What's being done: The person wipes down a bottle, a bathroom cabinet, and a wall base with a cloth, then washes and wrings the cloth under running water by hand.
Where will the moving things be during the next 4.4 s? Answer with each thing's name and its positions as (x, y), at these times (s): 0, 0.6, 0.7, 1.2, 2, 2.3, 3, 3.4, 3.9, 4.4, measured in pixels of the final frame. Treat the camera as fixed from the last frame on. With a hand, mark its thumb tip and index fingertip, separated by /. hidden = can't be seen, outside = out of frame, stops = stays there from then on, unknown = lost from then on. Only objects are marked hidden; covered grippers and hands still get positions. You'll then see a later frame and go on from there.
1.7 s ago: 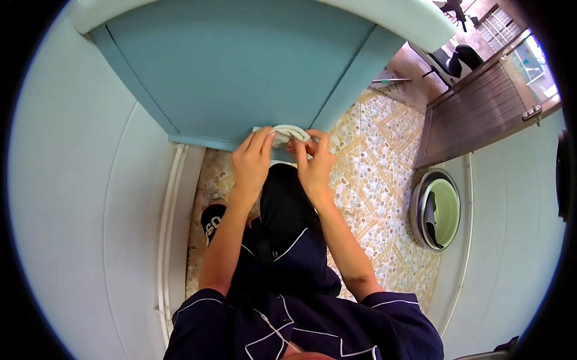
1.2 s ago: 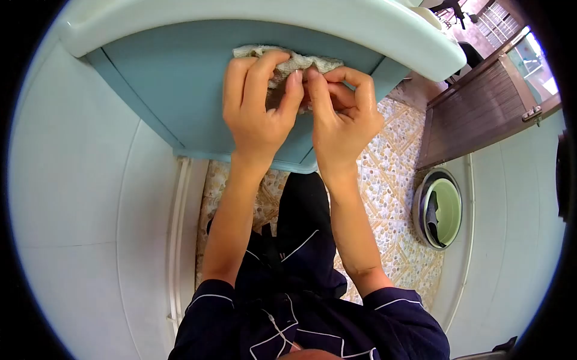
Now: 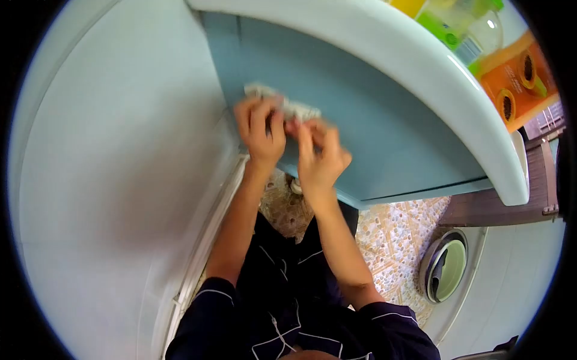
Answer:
off-white cleaning cloth: (285, 105) (271, 152) (277, 158) (347, 196) (321, 184) (355, 201) (361, 205) (306, 176) (304, 178) (287, 168)
left hand: (274, 110)/(275, 98) (268, 155)/(263, 148) (278, 164)/(272, 155) (342, 199)/(342, 195) (313, 186)/(312, 180) (351, 204)/(352, 199) (355, 209)/(357, 204) (299, 178)/(299, 172) (295, 176)/(295, 171) (282, 170)/(281, 164)
right hand: (299, 124)/(307, 123) (282, 162)/(285, 158) (288, 169)/(290, 165) (350, 203)/(355, 200) (323, 202)/(329, 190) (356, 216)/(362, 209) (360, 213)/(366, 209) (310, 191)/(312, 184) (304, 204)/(310, 185) (292, 199)/(295, 178)

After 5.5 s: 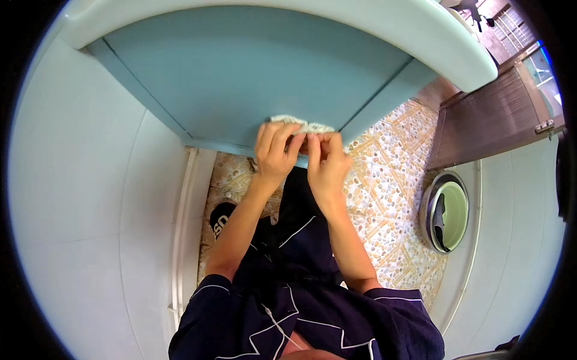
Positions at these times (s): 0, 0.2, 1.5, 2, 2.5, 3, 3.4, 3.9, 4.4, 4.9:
off-white cleaning cloth: (303, 126) (328, 80) (263, 82) (175, 36) (427, 45) outside (90, 32) (114, 42) (218, 32) (350, 81)
left hand: (301, 129)/(295, 123) (324, 86)/(320, 80) (263, 84)/(247, 80) (174, 41)/(158, 43) (419, 59)/(419, 46) outside (89, 39)/(82, 45) (112, 49)/(104, 48) (218, 41)/(203, 33) (347, 96)/(344, 89)
right hand: (309, 134)/(316, 138) (340, 95)/(348, 102) (276, 103)/(284, 94) (189, 58)/(198, 41) (410, 92)/(454, 64) (195, 40)/outside (99, 65)/(85, 36) (120, 79)/(109, 51) (236, 74)/(236, 33) (352, 122)/(378, 97)

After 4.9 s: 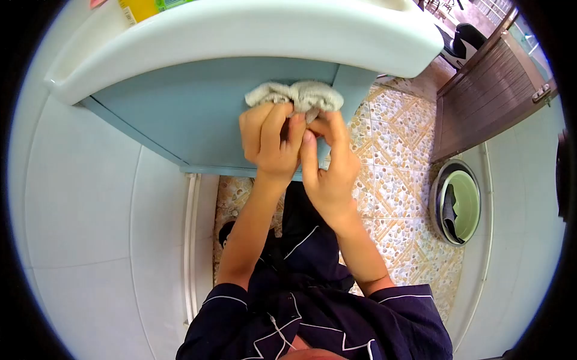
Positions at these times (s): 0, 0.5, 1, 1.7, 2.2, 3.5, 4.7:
off-white cleaning cloth: (296, 96) (324, 129) (295, 162) (220, 209) (185, 222) (185, 261) (184, 312)
left hand: (298, 110)/(289, 106) (320, 141)/(317, 138) (292, 165)/(289, 163) (223, 212)/(218, 211) (191, 229)/(189, 231) (194, 273)/(192, 275) (192, 318)/(180, 317)
right hand: (308, 135)/(326, 106) (324, 161)/(340, 137) (301, 175)/(306, 168) (227, 210)/(224, 204) (191, 225)/(184, 221) (196, 266)/(183, 267) (193, 313)/(188, 315)

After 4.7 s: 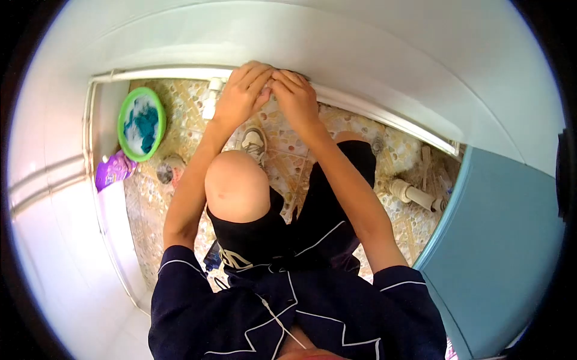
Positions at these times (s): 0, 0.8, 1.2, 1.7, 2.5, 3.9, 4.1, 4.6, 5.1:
off-white cleaning cloth: (279, 75) (344, 91) (370, 102) (301, 78) (335, 102) (279, 311) outside outside outside
left hand: (266, 86)/(270, 68) (323, 103)/(331, 97) (341, 116)/(347, 108) (278, 96)/(283, 89) (323, 112)/(320, 101) (256, 328)/(244, 299) outside unknown
right hand: (276, 90)/(273, 82) (342, 109)/(340, 102) (361, 115)/(361, 107) (297, 97)/(294, 87) (342, 103)/(344, 96) (315, 346)/(342, 310) outside outside outside

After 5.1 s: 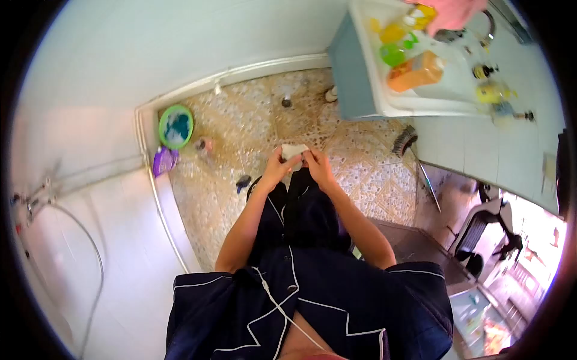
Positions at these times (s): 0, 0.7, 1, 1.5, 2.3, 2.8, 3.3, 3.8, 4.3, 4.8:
off-white cleaning cloth: (293, 153) (191, 146) (184, 130) (204, 106) (212, 94) (213, 100) (220, 96) (220, 90) (219, 92) (215, 92)
left hand: (300, 159)/(295, 150) (191, 149)/(194, 147) (179, 130)/(181, 129) (201, 106)/(202, 106) (206, 93)/(211, 92) (206, 98)/(208, 96) (214, 94)/(214, 92) (217, 90)/(216, 89) (210, 88)/(215, 86) (207, 90)/(210, 88)
right hand: (304, 152)/(300, 157) (193, 134)/(196, 142) (188, 120)/(190, 126) (221, 96)/(223, 98) (219, 97)/(222, 99) (217, 93)/(216, 93) (223, 90)/(220, 92) (215, 93)/(214, 95) (223, 89)/(221, 90) (219, 89)/(216, 91)

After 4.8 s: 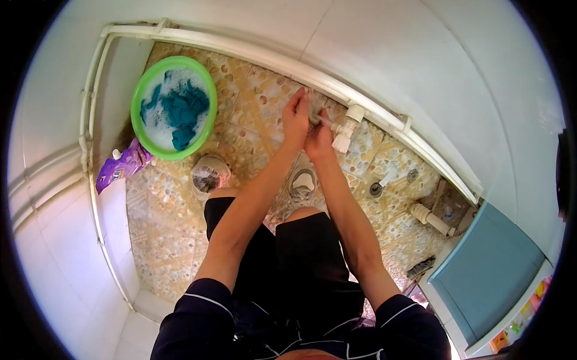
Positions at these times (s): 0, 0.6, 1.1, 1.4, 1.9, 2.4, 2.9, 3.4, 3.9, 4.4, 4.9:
off-white cleaning cloth: (313, 110) (311, 108) (299, 133) (297, 161) outside outside outside outside outside outside outside
left hand: (303, 96)/(308, 92) (303, 91)/(313, 91) (287, 114)/(299, 117) (287, 138)/(307, 169) unknown
right hand: (324, 110)/(310, 103) (344, 142)/(326, 136) (347, 142)/(325, 137) (311, 174)/(297, 161) unknown

